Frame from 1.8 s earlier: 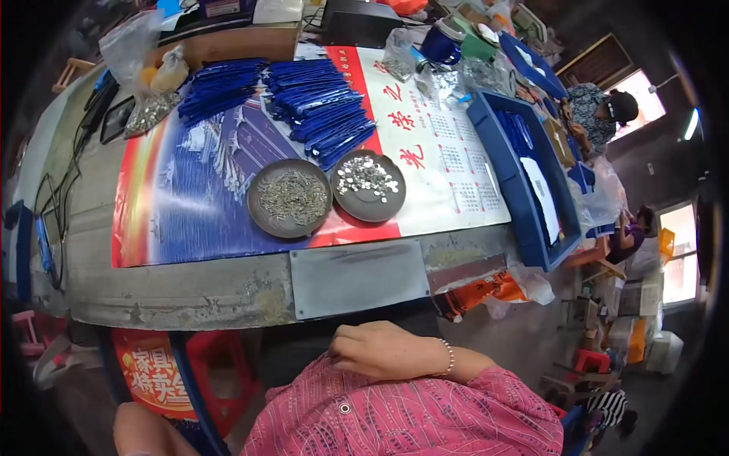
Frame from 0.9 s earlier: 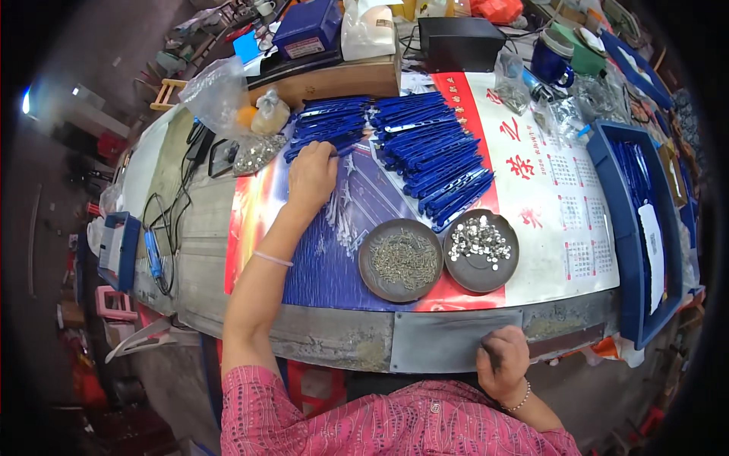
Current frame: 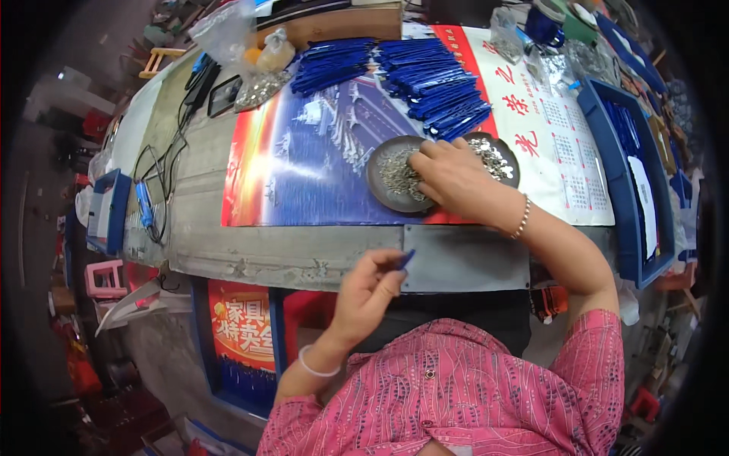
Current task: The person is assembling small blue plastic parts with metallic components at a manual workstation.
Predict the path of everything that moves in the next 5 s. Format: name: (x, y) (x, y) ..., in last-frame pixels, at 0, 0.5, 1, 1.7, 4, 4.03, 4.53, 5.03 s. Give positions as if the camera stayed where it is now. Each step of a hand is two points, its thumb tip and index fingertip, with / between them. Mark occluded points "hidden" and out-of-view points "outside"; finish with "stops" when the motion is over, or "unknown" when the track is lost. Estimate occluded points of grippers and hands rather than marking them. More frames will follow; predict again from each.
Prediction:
blue plastic strip: (403, 261) (398, 261) (417, 274) (408, 300) (456, 244) (457, 244) (469, 255) (466, 264)
small metal pin: hidden (407, 161) (418, 162) (450, 293) hidden hidden hidden hidden
left hand: (395, 274)/(395, 254) (390, 274)/(399, 261) (403, 278)/(409, 267) (426, 311)/(436, 300) (451, 256)/(454, 235) (451, 256)/(455, 235) (459, 275)/(464, 247) (457, 283)/(461, 260)
right hand: (425, 179)/(426, 170) (414, 158)/(422, 151) (425, 158)/(436, 155) (456, 299)/(456, 283) (485, 261)/(489, 251) (481, 263)/(485, 254) (472, 264)/(481, 256) (470, 269)/(480, 254)

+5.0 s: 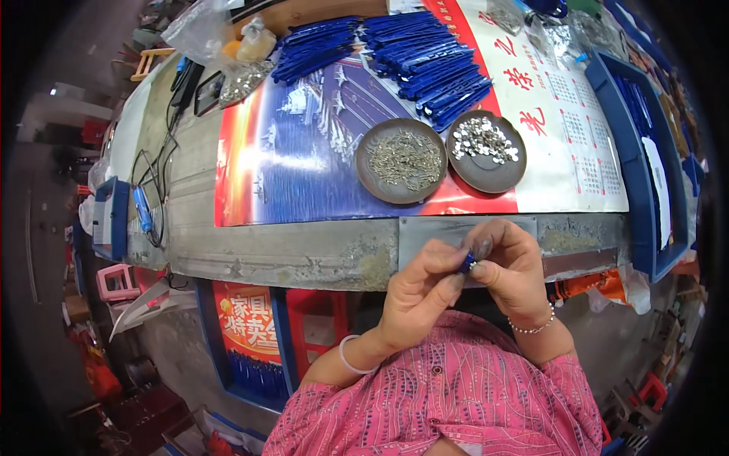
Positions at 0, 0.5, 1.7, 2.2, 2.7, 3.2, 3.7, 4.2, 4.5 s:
blue plastic strip: (467, 264) (467, 273) (472, 268) (456, 259) (486, 257) (476, 221) (439, 227) (466, 245) (465, 260)
left hand: (458, 284)/(462, 260) (460, 285)/(461, 273) (461, 292)/(463, 275) (452, 271)/(445, 253) (477, 268)/(484, 247) (496, 236)/(509, 228) (455, 238)/(476, 227) (458, 255)/(474, 234) (454, 279)/(453, 253)
right hand: (471, 271)/(483, 253) (468, 274)/(476, 261) (471, 272)/(517, 223) (471, 260)/(513, 209) (558, 244)/(576, 220) (563, 245)/(564, 239) (552, 245)/(556, 244) (511, 258)/(516, 247) (467, 270)/(475, 255)

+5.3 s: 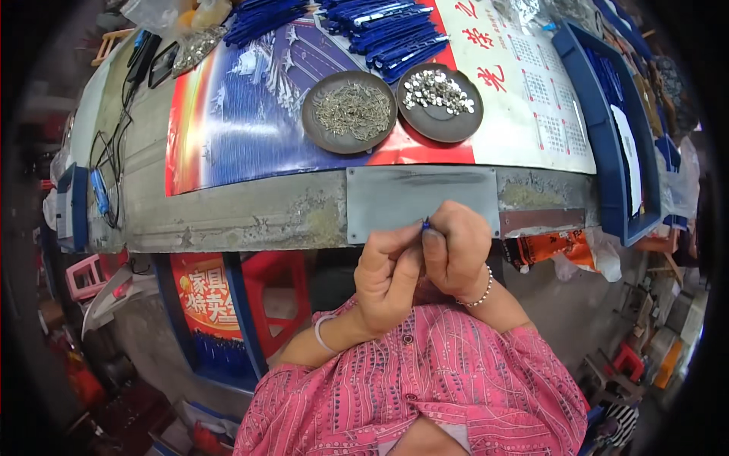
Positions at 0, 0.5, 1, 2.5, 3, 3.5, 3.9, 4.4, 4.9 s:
blue plastic strip: (426, 227) (422, 238) (421, 239) (264, 272) (200, 340) hidden hidden hidden hidden
left hand: (410, 253)/(408, 222) (410, 264)/(408, 239) (408, 262)/(398, 231) (281, 289)/(273, 276) (197, 337)/(195, 336) (195, 315)/(192, 298) (267, 398)/(267, 406) (184, 345)/(181, 334) (216, 337)/(216, 327)
right hand: (416, 230)/(430, 231) (421, 240)/(430, 234) (419, 243)/(429, 237) (385, 225)/(367, 215) (341, 273)/(344, 266) (360, 292)/(353, 282) (371, 302)/(371, 286) (388, 264)/(385, 262) (370, 285)/(369, 279)

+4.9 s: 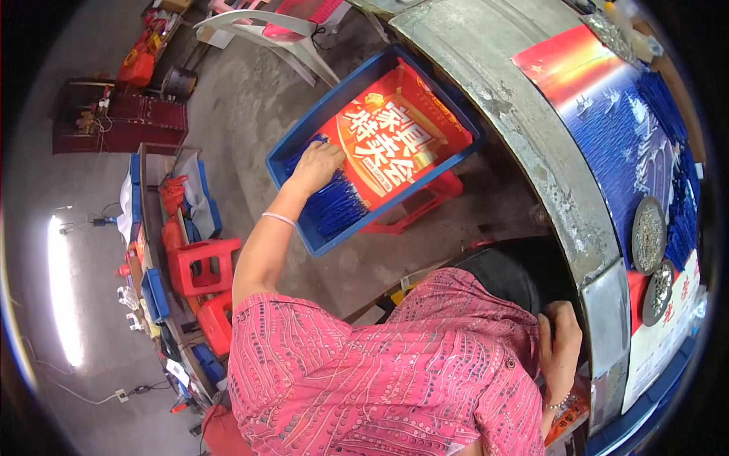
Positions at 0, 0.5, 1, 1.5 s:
left hand: (333, 162)/(343, 156) (327, 164)/(339, 158) (336, 182)/(350, 178) (341, 176)/(356, 171)
right hand: (546, 317)/(550, 314) (538, 316)/(545, 310) (527, 320)/(535, 311) (530, 322)/(537, 313)

